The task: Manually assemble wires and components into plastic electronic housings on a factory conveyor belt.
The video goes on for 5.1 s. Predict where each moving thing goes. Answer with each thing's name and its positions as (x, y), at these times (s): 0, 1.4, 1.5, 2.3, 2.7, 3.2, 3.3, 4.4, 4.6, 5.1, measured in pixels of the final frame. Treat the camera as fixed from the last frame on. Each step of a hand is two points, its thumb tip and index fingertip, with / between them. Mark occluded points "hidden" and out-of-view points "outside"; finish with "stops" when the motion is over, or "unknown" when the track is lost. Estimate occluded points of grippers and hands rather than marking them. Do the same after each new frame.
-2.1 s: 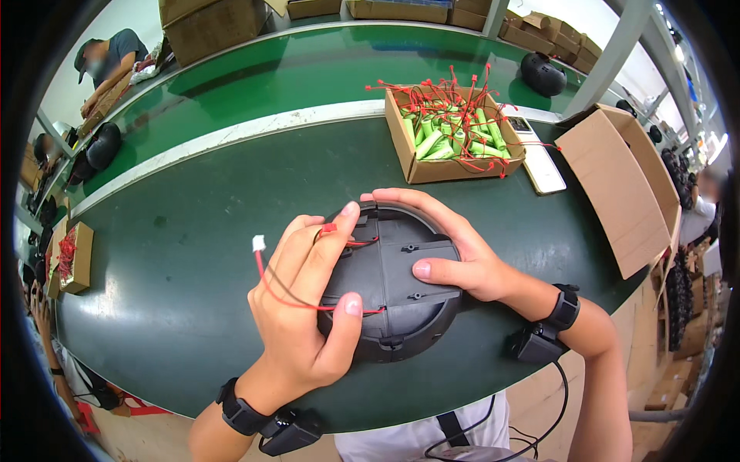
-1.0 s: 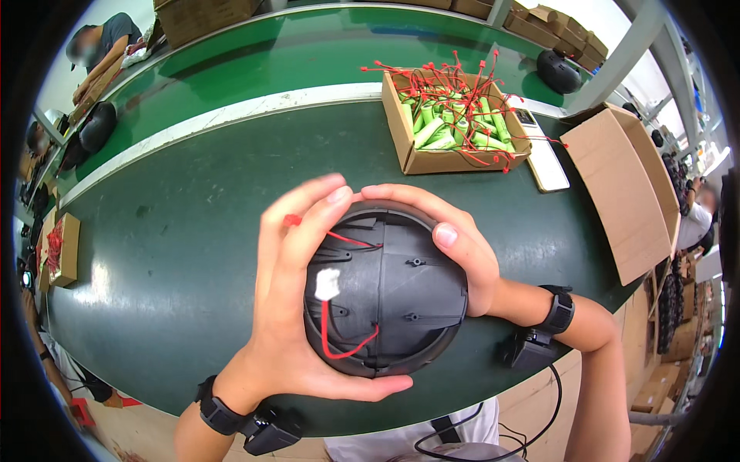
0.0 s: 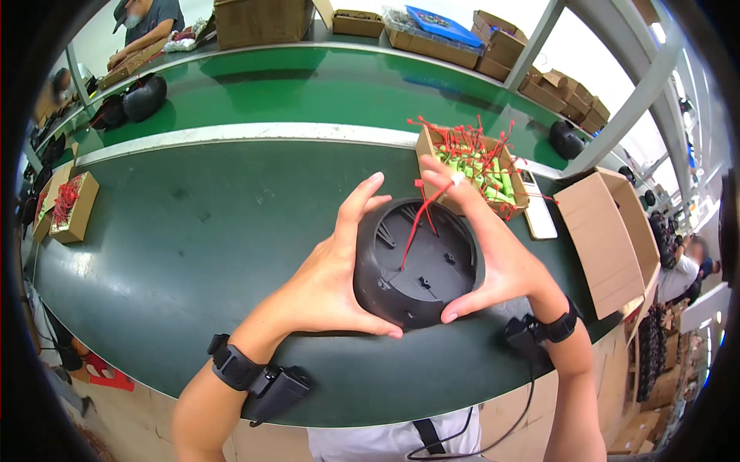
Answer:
round black housing with red wires: (416, 262) (363, 81) (378, 77) stops
black half shell with wires: (113, 111) (113, 111) (113, 111) (113, 111) (113, 111) (113, 111) (113, 111) (141, 123) (159, 143) (313, 257)
left hand: (399, 331)/(378, 175) (329, 185)/(325, 207) (334, 183)/(329, 206) (296, 184)/(296, 209) (294, 181)/(300, 200) (250, 148)/(257, 169) (195, 169)/(199, 192) (168, 181)/(175, 181) (161, 180)/(172, 168) (308, 235)/(303, 180)
right hand: (442, 323)/(440, 165) (370, 85)/(409, 35) (376, 123)/(393, 100) outside outside (139, 315)/(132, 247) (95, 56)/(104, 50) (165, 123)/(166, 113) (193, 157)/(196, 143) (343, 309)/(361, 302)

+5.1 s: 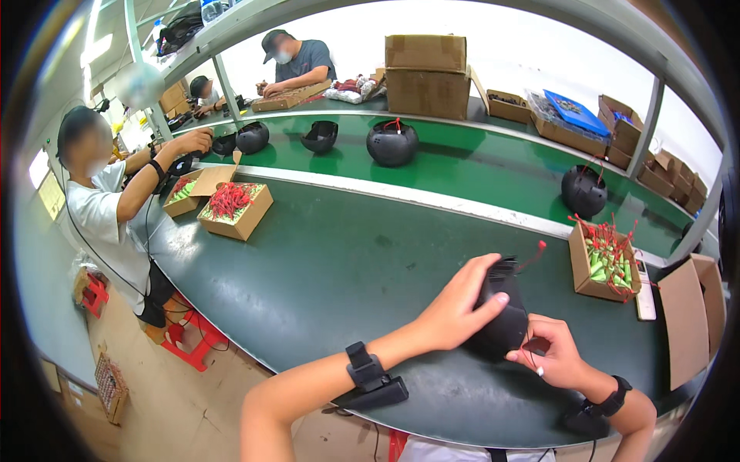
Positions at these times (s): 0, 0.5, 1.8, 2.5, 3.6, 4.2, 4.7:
black half shell with wires: (497, 312) (528, 329) hidden (509, 324) (509, 333) stops
left hand: (497, 296)/(496, 254) (536, 352)/(536, 326) unknown
right hand: (507, 354)/(519, 350) (553, 362)/(566, 345) (555, 340)/(551, 326) (552, 321)/(551, 317) (572, 295)/(577, 271) (550, 305)/(552, 300) (550, 328)/(551, 318)

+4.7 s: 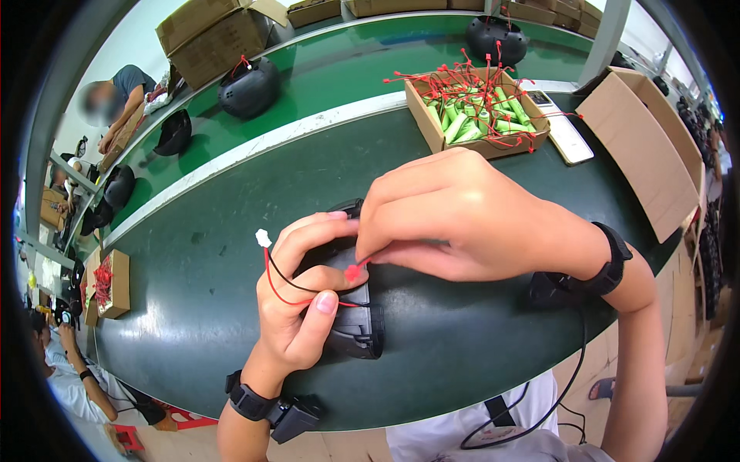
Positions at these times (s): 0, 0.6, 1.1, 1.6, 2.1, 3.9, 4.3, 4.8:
black half shell with wires: (350, 285) (355, 290) (361, 283) (223, 233) (232, 230) (334, 289) stops
plain black half shell: (173, 133) (173, 133) (173, 133) (173, 133) (188, 117) (396, 285) (401, 289) (392, 285)
left hand: (337, 296)/(360, 278) (336, 297)/(366, 255) (339, 292)/(369, 246) (196, 235)/(206, 198) (205, 220)/(208, 202) (322, 302)/(351, 259) (328, 310)/(354, 270) (327, 309)/(352, 265)
right hand: (384, 263)/(375, 250) (385, 248)/(347, 210) (393, 245)/(358, 208) (232, 129)/(220, 85) (212, 143)/(208, 136) (382, 283)/(363, 206) (380, 279)/(358, 210) (384, 260)/(357, 209)

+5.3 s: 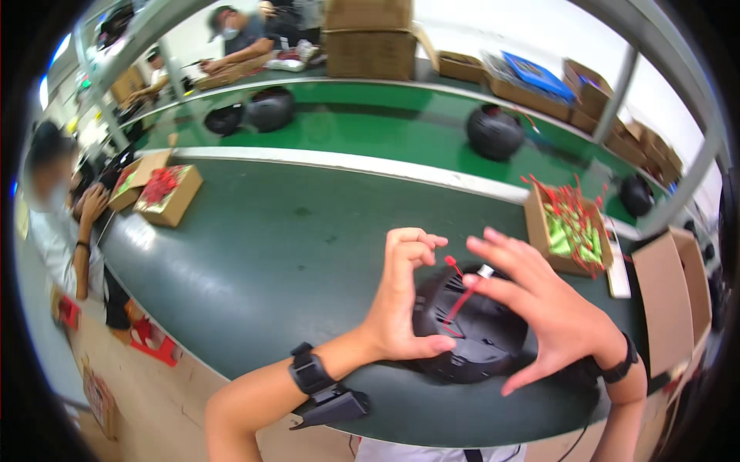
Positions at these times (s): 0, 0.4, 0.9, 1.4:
black half shell with wires: (445, 323) (441, 277) (446, 272) (436, 245)
plain black half shell: (497, 327) (472, 278) (471, 271) (463, 240)
left hand: (457, 345)/(434, 250) (473, 320)/(431, 223) (466, 320)/(444, 207) (445, 288)/(425, 191)
right hand: (506, 385)/(467, 275) (473, 334)/(443, 234) (487, 319)/(445, 216) (479, 295)/(461, 170)

